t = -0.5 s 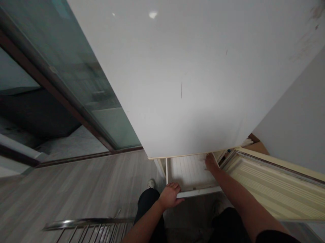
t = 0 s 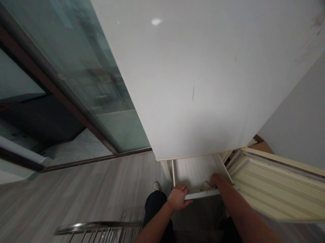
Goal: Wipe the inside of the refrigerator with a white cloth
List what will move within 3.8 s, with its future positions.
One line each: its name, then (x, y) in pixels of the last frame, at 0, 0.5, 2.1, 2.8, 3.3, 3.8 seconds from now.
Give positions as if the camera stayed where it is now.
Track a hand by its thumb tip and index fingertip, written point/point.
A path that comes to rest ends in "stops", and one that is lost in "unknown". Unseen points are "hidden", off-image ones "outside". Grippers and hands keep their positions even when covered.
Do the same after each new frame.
white cloth: (194, 167) (178, 168) (181, 169) hidden hidden (179, 218)
left hand: (193, 204)/(188, 194) (193, 203)/(187, 196) (179, 198)/(178, 191) (173, 206)/(174, 199) (167, 188)/(169, 183) (190, 193)/(189, 191)

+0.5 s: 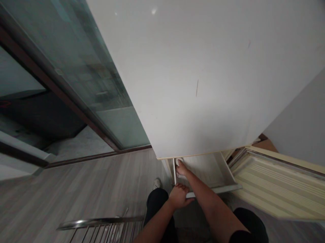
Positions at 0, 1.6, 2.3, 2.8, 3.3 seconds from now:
white cloth: (179, 166) (182, 167) hidden hidden (180, 216)
left hand: (193, 201)/(188, 194) (179, 195)/(178, 188) (174, 204)/(174, 197) (168, 186)/(170, 181) (191, 191)/(190, 189)
right hand: (172, 167)/(173, 163) (179, 167)/(178, 164) unknown

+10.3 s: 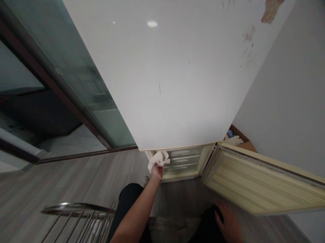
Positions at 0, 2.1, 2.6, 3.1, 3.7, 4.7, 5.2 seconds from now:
white cloth: (158, 160) (179, 161) (180, 161) (186, 182) (191, 195) (176, 179) (184, 175)
white plastic fridge drawer: hidden (180, 159) (180, 156) (183, 167) stops
left hand: (158, 155)/(161, 156) (176, 156)/(178, 156) (177, 158)/(179, 158) (183, 176)/(183, 177) (190, 188)/(190, 188) (180, 194)/(187, 187) (184, 187)/(186, 178)
right hand: (214, 211)/(212, 203) (205, 192)/(205, 195) (203, 192)/(204, 195) (203, 191)/(204, 195) (202, 193)/(203, 192) unknown

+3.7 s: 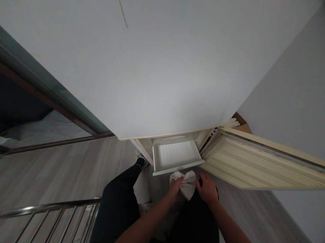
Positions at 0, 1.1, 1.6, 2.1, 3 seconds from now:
white cloth: (185, 183) (169, 168) (178, 163) (184, 159) (180, 152)
left hand: (185, 176)/(184, 176) (173, 184)/(181, 176) (178, 176)/(180, 166) (169, 180)/(173, 174) (171, 182)/(171, 175)

